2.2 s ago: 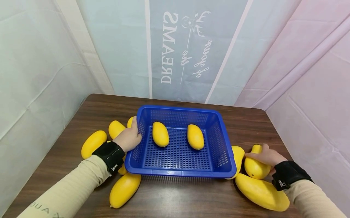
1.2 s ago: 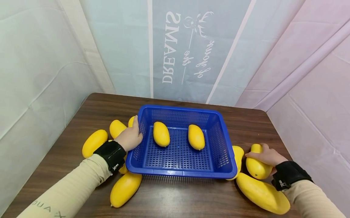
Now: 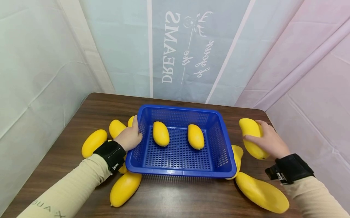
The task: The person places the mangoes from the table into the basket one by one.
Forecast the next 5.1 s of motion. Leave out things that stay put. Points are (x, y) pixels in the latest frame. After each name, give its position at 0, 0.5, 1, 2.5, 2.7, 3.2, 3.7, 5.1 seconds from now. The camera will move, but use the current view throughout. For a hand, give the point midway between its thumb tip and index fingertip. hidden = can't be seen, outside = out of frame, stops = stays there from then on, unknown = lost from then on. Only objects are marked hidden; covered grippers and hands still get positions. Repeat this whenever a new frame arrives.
large yellow mango: (254, 139) (244, 131) (233, 126) (200, 125) (198, 125) (194, 124) (190, 126) (185, 129)
right hand: (255, 128) (246, 121) (235, 118) (201, 117) (199, 117) (195, 117) (191, 119) (184, 124)

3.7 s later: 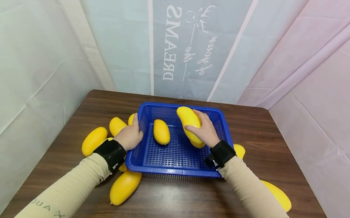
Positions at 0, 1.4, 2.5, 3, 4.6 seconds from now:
large yellow mango: (191, 125) (186, 128) (180, 130) (180, 130) (180, 134)
right hand: (192, 118) (185, 122) (178, 125) (178, 126) (177, 132)

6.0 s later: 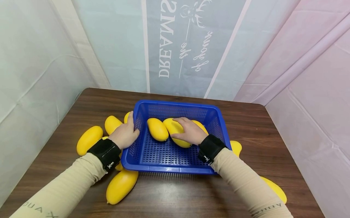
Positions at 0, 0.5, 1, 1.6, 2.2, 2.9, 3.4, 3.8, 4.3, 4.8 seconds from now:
right hand: (174, 128) (179, 126) (185, 125) (195, 128) (208, 134) (221, 143) (230, 150) (235, 154) (244, 161) (245, 174)

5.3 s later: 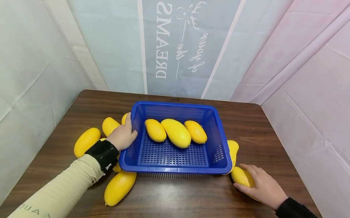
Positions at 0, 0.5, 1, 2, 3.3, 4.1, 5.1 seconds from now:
large yellow mango: (254, 186) (254, 186) (254, 186) (255, 184) (260, 167) (247, 161) (224, 155)
right hand: (241, 177) (244, 179) (244, 181) (247, 179) (250, 162) (235, 154) (212, 151)

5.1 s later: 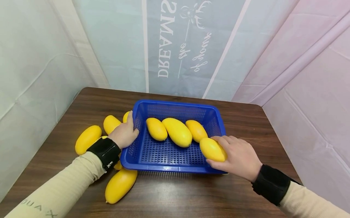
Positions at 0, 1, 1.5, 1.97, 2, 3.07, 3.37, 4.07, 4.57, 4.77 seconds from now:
large yellow mango: (225, 156) (201, 149) (198, 152) (196, 154) (196, 154) (192, 155) stops
right hand: (213, 151) (189, 148) (188, 151) (186, 154) (186, 154) (183, 156) stops

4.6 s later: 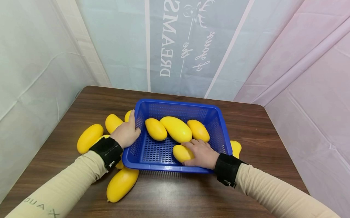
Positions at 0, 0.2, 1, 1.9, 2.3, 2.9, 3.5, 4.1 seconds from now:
right hand: (185, 155) (185, 155) (187, 154) (199, 149) (208, 142) (225, 136) (236, 140) (239, 146)

